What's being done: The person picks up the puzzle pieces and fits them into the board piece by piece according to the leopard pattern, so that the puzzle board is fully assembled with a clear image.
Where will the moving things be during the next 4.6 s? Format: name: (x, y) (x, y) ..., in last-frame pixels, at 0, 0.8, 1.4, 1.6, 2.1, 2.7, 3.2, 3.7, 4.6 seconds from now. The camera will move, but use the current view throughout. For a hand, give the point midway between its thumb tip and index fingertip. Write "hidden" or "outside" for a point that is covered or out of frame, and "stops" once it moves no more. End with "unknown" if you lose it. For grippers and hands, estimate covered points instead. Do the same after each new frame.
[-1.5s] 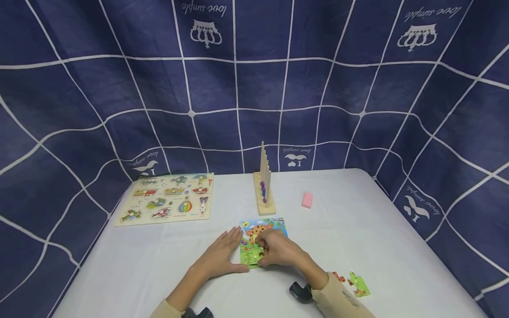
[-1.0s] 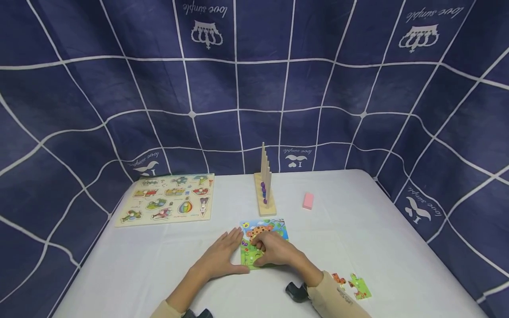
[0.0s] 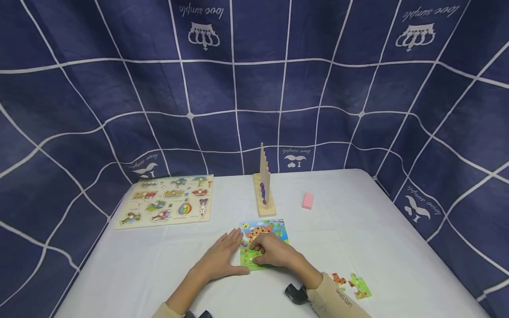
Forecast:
right hand: (248, 259) (249, 261) (274, 263) (285, 263) (315, 268) (336, 289) (336, 289) (338, 291) (337, 284)

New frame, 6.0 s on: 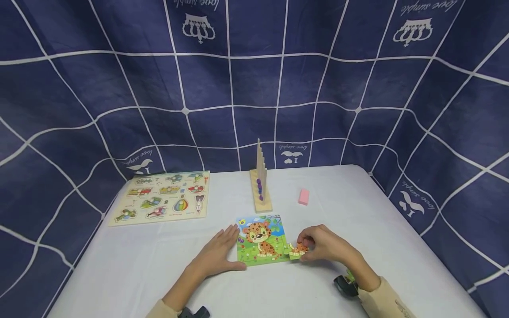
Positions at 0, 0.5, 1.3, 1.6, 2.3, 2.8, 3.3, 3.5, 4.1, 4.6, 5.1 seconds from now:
orange leopard body puzzle piece: (297, 250) (273, 247) (266, 250) stops
right hand: (299, 257) (275, 253) (266, 257) stops

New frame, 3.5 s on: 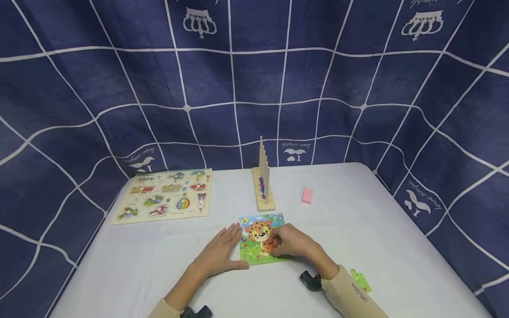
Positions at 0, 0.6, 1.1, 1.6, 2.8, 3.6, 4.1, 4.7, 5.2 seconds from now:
green puzzle piece with leopard tail: (361, 281) (361, 281) (361, 281) hidden (359, 280) (361, 281) (359, 276) (353, 272) (338, 266)

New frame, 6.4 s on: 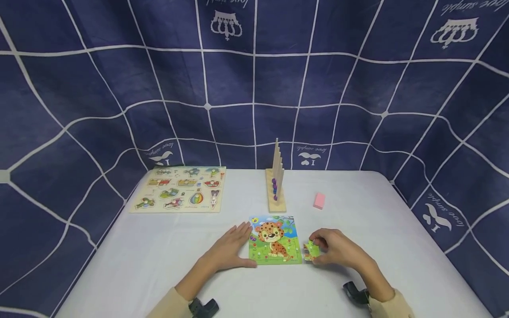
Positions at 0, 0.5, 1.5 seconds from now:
green puzzle piece with leopard tail: (312, 251) (295, 249) hidden
right hand: (311, 256) (293, 255) unknown

